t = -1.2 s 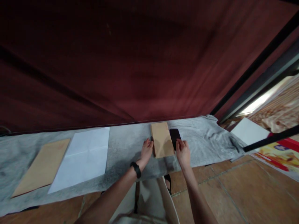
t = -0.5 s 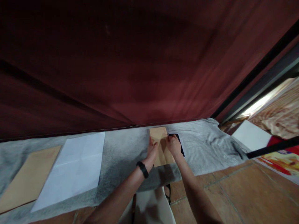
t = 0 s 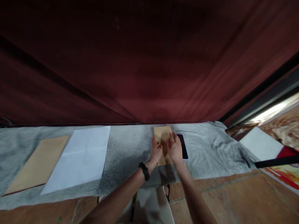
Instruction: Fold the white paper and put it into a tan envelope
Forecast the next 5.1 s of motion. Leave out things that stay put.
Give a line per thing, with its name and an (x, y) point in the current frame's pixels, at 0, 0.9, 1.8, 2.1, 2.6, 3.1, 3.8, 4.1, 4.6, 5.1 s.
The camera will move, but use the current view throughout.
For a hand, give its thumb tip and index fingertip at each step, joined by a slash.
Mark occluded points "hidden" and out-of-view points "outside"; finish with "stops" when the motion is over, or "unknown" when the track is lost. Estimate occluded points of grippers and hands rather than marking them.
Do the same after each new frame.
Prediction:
white paper sheet: (83, 156) (83, 156) (83, 156) (83, 156) (83, 156) (83, 156) (83, 156) (83, 156) (83, 156) (90, 157)
right hand: (169, 140)/(170, 134) (163, 146)/(164, 137) (167, 169)/(168, 157) (167, 169)/(168, 158) (172, 170)/(177, 159) (172, 170)/(176, 160) (171, 171)/(176, 161) (150, 182)/(150, 170) (138, 183)/(136, 171) (140, 181)/(138, 169)

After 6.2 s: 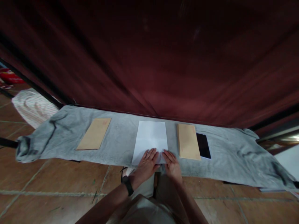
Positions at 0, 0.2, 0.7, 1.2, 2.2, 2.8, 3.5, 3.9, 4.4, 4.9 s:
left hand: (157, 163)/(159, 153) (160, 154)/(161, 144) (156, 136)/(157, 130) (166, 140)/(168, 134) (139, 159)/(148, 153) (131, 156)/(138, 150) (132, 148)/(133, 149) (132, 156)/(133, 157) (134, 144)/(134, 146) (135, 136)/(135, 139)
right hand: (167, 163)/(161, 154) (165, 164)/(159, 154) (162, 162)/(158, 153) (161, 163)/(159, 153) (166, 163)/(159, 155) (169, 162)/(161, 156) (165, 152)/(163, 150) (167, 158)/(166, 158) (165, 145)/(165, 147) (164, 138)/(166, 141)

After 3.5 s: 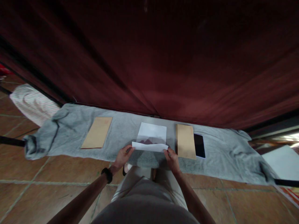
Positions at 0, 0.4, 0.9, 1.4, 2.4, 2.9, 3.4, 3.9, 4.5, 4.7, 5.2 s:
left hand: (134, 148)/(134, 149) (134, 155)/(134, 156) (135, 144)/(135, 145) (136, 137)/(136, 138) (137, 135)/(136, 135) (138, 134)/(136, 134) (152, 144)/(152, 137) (149, 144)/(151, 137) (144, 141)/(143, 133) (146, 140)/(145, 133) (140, 142)/(138, 134)
right hand: (164, 152)/(162, 150) (166, 157)/(165, 157) (165, 145)/(164, 146) (163, 138)/(165, 141) (153, 142)/(153, 136) (153, 143)/(153, 136) (154, 144)/(153, 137) (152, 141)/(151, 135) (157, 139)/(159, 132) (158, 139)/(160, 132) (162, 138)/(165, 132)

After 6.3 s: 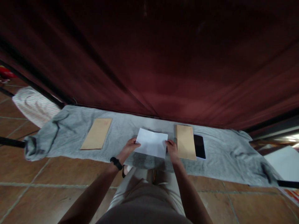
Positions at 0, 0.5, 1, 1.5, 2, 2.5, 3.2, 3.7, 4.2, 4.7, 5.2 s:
left hand: (141, 146)/(141, 142) (146, 153)/(146, 150) (141, 146)/(141, 143) (154, 152)/(155, 144) (147, 146)/(146, 138) (148, 140)/(150, 136) unknown
right hand: (164, 140)/(165, 143) (153, 153)/(153, 145) (155, 153)/(156, 145) (156, 154)/(156, 145) (158, 156)/(161, 147) (158, 156)/(161, 147) (161, 160)/(157, 150) (157, 161)/(151, 154) stops

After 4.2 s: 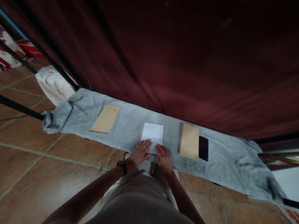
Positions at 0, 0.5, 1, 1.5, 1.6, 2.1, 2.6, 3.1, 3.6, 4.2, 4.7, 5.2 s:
left hand: (151, 156)/(152, 145) (166, 147)/(166, 140) (156, 136)/(158, 130) (143, 151)/(148, 147) (142, 150)/(146, 149) (143, 142)/(143, 144) (144, 136)/(143, 139) (144, 135)/(143, 136) (144, 135)/(143, 135) (144, 137)/(148, 133) (154, 145)/(154, 138) (155, 143)/(154, 136)
right hand: (159, 155)/(155, 147) (158, 155)/(155, 148) (158, 155)/(155, 146) (159, 155)/(154, 149) (159, 155)/(155, 150) (163, 146)/(161, 147) (162, 140)/(162, 142) (162, 138)/(163, 141) stops

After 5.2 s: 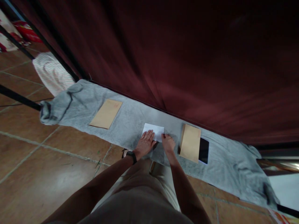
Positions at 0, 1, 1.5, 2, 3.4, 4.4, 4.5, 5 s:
white paper sheet: (154, 133) (154, 132) (154, 132) (154, 132) (152, 143) stops
left hand: (155, 142)/(155, 135) (156, 137)/(155, 129) (154, 137)/(155, 130) (150, 134)/(149, 126) (141, 146)/(150, 143) (151, 152)/(150, 139) (151, 152)/(151, 139) (151, 151)/(154, 141)

